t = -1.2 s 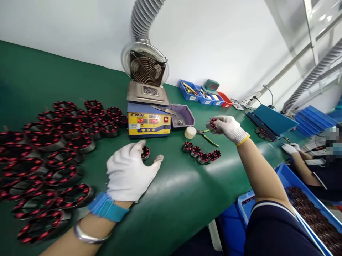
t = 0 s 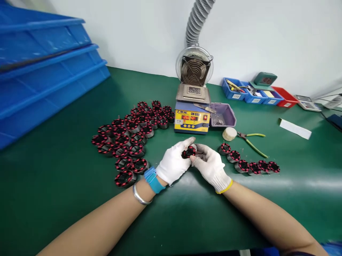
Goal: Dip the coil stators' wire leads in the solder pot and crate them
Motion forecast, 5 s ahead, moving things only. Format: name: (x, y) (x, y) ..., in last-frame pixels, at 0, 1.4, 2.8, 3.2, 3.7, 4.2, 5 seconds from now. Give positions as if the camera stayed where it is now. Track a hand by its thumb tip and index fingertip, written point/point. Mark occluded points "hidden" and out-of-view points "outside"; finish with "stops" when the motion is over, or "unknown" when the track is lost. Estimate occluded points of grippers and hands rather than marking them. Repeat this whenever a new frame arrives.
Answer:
black and red coil stator: (189, 151) hidden (197, 145) (194, 147) (194, 144) (192, 131) (196, 77)
left hand: (190, 156)/(194, 139) (179, 142)/(180, 155) (204, 162)/(195, 160) (179, 146)/(175, 150) (187, 151)/(184, 159) (183, 149)/(183, 156) (201, 162)/(199, 161)

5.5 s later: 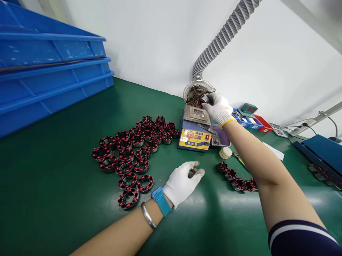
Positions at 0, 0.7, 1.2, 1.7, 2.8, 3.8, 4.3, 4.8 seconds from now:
black and red coil stator: (206, 100) (202, 101) (204, 98) (180, 152) (202, 108) (206, 103) (259, 152) (269, 190)
black and red coil stator: (145, 183) (145, 183) (145, 183) (145, 183) (145, 183) (145, 183) (145, 183) (163, 173)
left hand: (202, 170)/(199, 164) (198, 166)/(192, 154) (197, 165)/(192, 153) (186, 161)/(171, 147) (199, 165)/(185, 147) (195, 160)/(189, 148) (199, 168)/(190, 152) (175, 206)/(172, 174)
right hand: (204, 104)/(205, 98) (201, 107)/(202, 100) (202, 105)/(203, 99) (178, 155)/(179, 145) (200, 111)/(203, 106) (203, 107)/(205, 102) (257, 151)/(252, 149) (271, 179)/(276, 174)

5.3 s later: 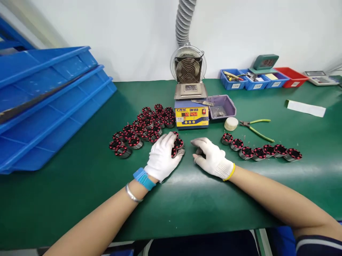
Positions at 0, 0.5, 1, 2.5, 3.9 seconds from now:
black and red coil stator: (178, 144) (189, 137) (192, 146) (191, 145) (199, 135)
left hand: (181, 150)/(176, 136) (193, 138)/(190, 137) (205, 152)/(191, 146) (195, 146)/(191, 138) (202, 142)/(198, 150)
right hand: (197, 156)/(192, 143) (199, 142)/(201, 128) (204, 132)/(200, 130) (193, 145)/(193, 137) (200, 135)/(200, 126)

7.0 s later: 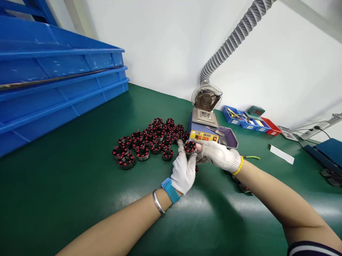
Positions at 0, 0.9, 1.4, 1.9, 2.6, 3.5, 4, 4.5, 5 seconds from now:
black and red coil stator: (190, 147) (210, 109) (211, 108) (211, 107) (240, 127) (221, 110) (288, 184) (286, 186) (283, 190)
black and red coil stator: (196, 169) hidden hidden hidden (202, 176) (207, 178) (204, 182) (205, 177) (204, 170)
left hand: (193, 154)/(181, 141) (205, 163)/(200, 146) (206, 164)/(201, 148) (205, 165)/(202, 149) (210, 179)/(202, 172) (208, 184)/(210, 170) (211, 188)/(204, 176) (215, 184)/(207, 174) (203, 174)/(203, 159)
right hand: (193, 146)/(193, 154) (208, 113)/(210, 106) (209, 111)/(211, 105) (209, 111)/(210, 104) (237, 128)/(236, 124) (218, 112)/(219, 109) (286, 184)/(282, 182) (274, 180)/(276, 170) (205, 174)/(205, 161)

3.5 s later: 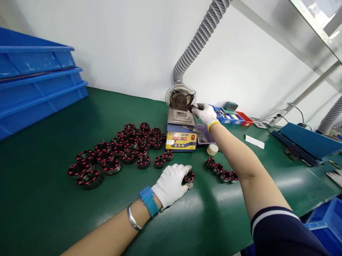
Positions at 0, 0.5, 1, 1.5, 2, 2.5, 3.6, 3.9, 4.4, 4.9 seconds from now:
black and red coil stator: (193, 108) (259, 166) (256, 169) (252, 173) (252, 173) (252, 173) hidden hidden hidden hidden
black and red coil stator: (189, 176) (187, 181) (186, 177) (184, 169) (189, 165) (190, 166) (189, 104) (183, 105) (183, 101) (170, 153)
left hand: (190, 183)/(190, 168) (192, 186)/(186, 175) (195, 181)/(187, 173) (183, 174)/(183, 159) (182, 166)/(180, 173) (181, 165)/(179, 172) (195, 178)/(193, 180) (195, 179)/(193, 181) (194, 177)/(193, 171) (180, 166)/(170, 153)
right hand: (192, 110)/(193, 107) (258, 166)/(255, 166) (247, 165)/(249, 156) (185, 173)/(185, 160) (189, 168)/(188, 158) (186, 171)/(187, 159) (188, 110)/(189, 101) (184, 111)/(183, 105) (185, 108)/(185, 99) (168, 157)/(170, 144)

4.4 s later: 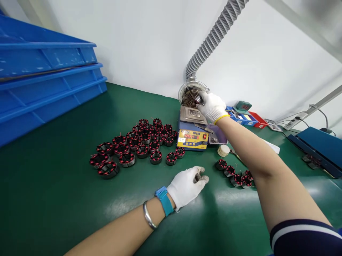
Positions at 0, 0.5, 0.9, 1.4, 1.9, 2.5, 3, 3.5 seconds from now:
black and red coil stator: (199, 98) (184, 151) (191, 146) (197, 107) (197, 108) (199, 105) (197, 101) (202, 100)
left hand: (206, 177)/(205, 171) (192, 165)/(182, 151) (199, 167)/(182, 148) (202, 173)/(193, 151) (202, 173)/(193, 152) (202, 173)/(193, 152) (202, 173)/(195, 154) (202, 173)/(197, 156)
right hand: (199, 106)/(200, 96) (181, 155)/(183, 142) (189, 144)/(190, 144) (196, 108)/(197, 105) (195, 110)/(196, 108) (197, 107)/(198, 103) (198, 102)/(195, 104) (203, 105)/(202, 100)

